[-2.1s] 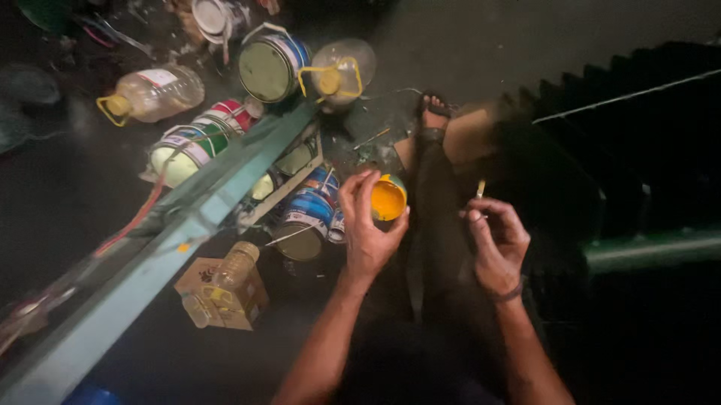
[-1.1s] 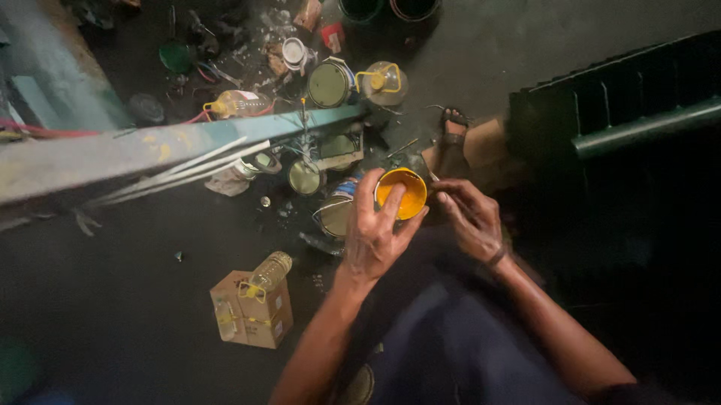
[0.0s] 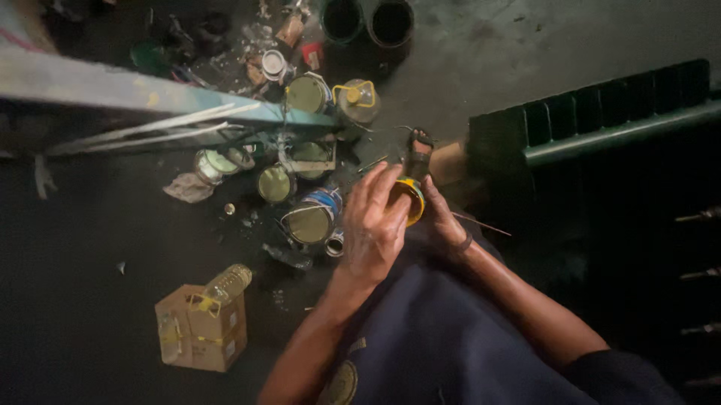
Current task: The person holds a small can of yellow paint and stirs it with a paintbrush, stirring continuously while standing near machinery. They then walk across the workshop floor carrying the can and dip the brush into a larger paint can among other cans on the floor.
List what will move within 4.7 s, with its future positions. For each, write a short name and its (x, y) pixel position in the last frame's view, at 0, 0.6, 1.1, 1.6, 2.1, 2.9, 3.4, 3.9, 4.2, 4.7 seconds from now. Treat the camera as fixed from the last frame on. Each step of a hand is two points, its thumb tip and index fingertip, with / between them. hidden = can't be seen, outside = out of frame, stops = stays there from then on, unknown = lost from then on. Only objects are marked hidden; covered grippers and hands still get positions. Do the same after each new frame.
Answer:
small green can of yellow paint: (408, 201) (409, 197) (459, 37) outside outside outside outside hidden hidden hidden
thin long-handled paintbrush: (457, 216) (451, 216) (482, 90) outside outside outside outside outside outside hidden
left hand: (406, 208)/(404, 198) (406, 199)/(407, 184) (475, 5)/outside outside outside outside unknown
right hand: (431, 178)/(393, 183) (421, 177)/(393, 186) (460, 41)/(426, 55) outside outside outside outside outside outside unknown

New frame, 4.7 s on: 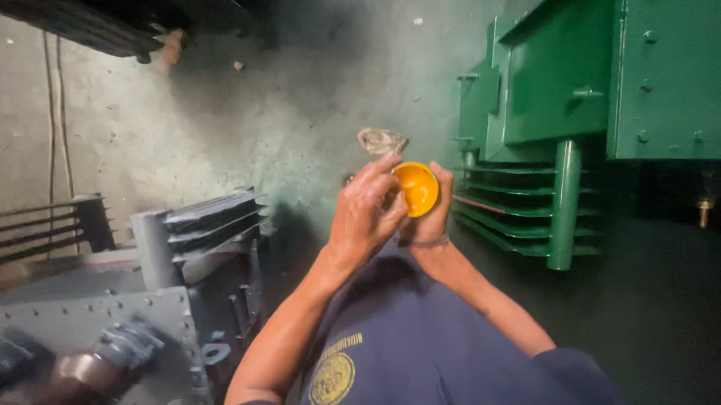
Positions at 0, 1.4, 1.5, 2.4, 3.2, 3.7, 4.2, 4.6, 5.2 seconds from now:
small green can of yellow paint: (415, 189) outside outside outside outside outside outside outside outside
thin long-handled paintbrush: (455, 198) outside outside outside outside outside outside outside outside
left hand: (403, 198)/(396, 185) outside outside outside outside outside outside outside outside
right hand: (440, 166)/(405, 169) outside outside outside outside outside outside outside outside

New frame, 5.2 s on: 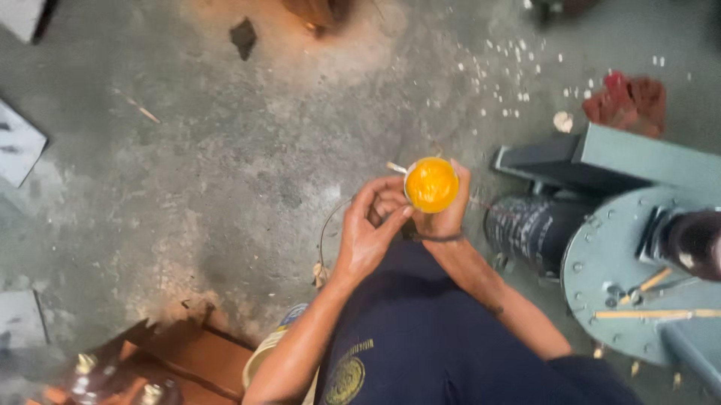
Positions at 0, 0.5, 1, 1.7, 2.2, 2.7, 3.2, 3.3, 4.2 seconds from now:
small green can of yellow paint: (431, 185) (444, 18) outside outside outside outside outside outside outside
thin long-handled paintbrush: (439, 186) (483, 52) outside outside outside outside outside outside outside
left hand: (411, 210)/(403, 179) (448, 23)/outside outside outside outside outside outside outside outside
right hand: (459, 164)/(419, 167) (466, 18)/(443, 17) outside outside outside outside outside outside outside

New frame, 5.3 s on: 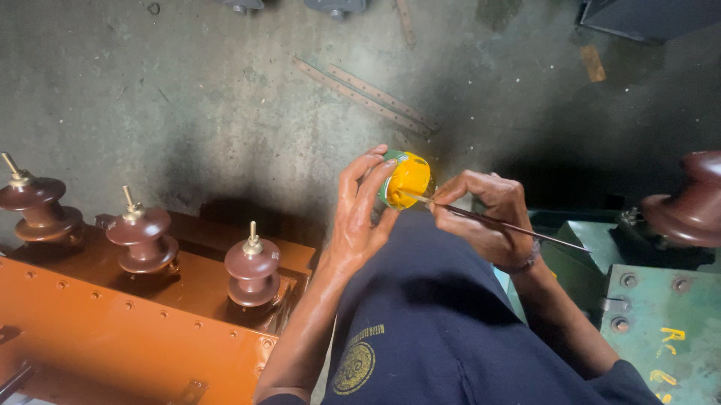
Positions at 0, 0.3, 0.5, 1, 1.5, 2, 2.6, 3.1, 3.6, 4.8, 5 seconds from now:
small green can of yellow paint: (406, 180) (408, 179) (406, 177) (412, 177) (413, 174) (419, 177) (426, 178) (432, 171) (434, 166) (525, 124) (537, 96)
thin long-handled paintbrush: (493, 222) (494, 221) (496, 226) (498, 221) (505, 228) (513, 212) (518, 214) (530, 211) (528, 207) (621, 174) (639, 150)
left hand: (398, 206)/(394, 164) (399, 205)/(394, 161) (398, 202)/(392, 160) (405, 203)/(399, 158) (406, 203)/(402, 157) (410, 205)/(408, 160) (413, 204)/(416, 160) (418, 198)/(422, 153) (422, 194)/(424, 148) (499, 157)/(525, 102) (506, 128)/(542, 70)
right hand: (436, 213)/(444, 206) (439, 209)/(451, 202) (438, 217)/(448, 208) (445, 206)/(453, 201) (450, 215)/(461, 209) (456, 196)/(469, 196) (462, 196)/(475, 196) (477, 195)/(488, 193) (471, 192)/(483, 190) (556, 147)/(576, 149) (574, 120)/(595, 125)

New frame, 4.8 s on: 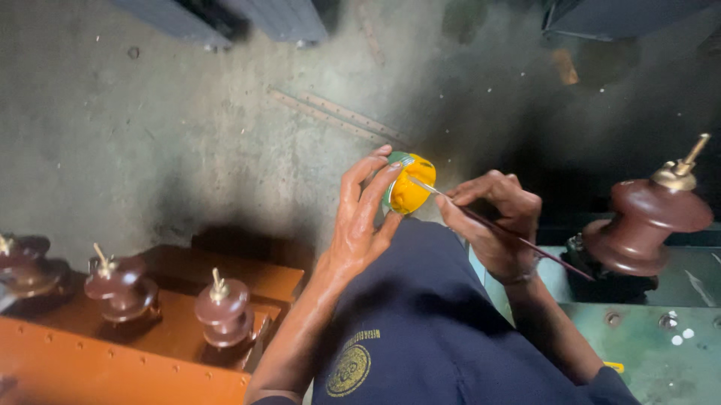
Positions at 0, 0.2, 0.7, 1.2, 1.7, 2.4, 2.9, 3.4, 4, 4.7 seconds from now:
small green can of yellow paint: (410, 182) (418, 155) (387, 47) outside outside outside outside outside outside outside
thin long-handled paintbrush: (500, 228) (509, 207) (472, 108) (422, 18) outside outside outside outside outside outside
left hand: (398, 209)/(398, 167) (401, 182)/(409, 136) (366, 89)/(374, 13) (333, 23)/outside outside outside outside outside outside outside
right hand: (443, 201)/(458, 205) (451, 178)/(468, 183) (418, 69)/(433, 77) outside outside outside outside outside outside outside

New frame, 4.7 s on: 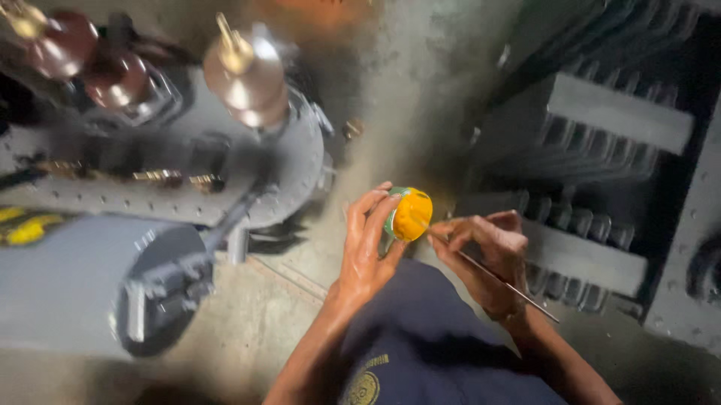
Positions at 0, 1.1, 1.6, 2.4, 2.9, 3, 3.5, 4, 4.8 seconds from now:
small green can of yellow paint: (409, 214) outside outside outside outside outside outside outside outside
thin long-handled paintbrush: (486, 270) outside outside outside outside outside outside outside outside
left hand: (401, 242)/(396, 199) outside outside outside outside outside outside outside outside
right hand: (437, 241)/(452, 246) outside outside outside outside outside outside outside outside

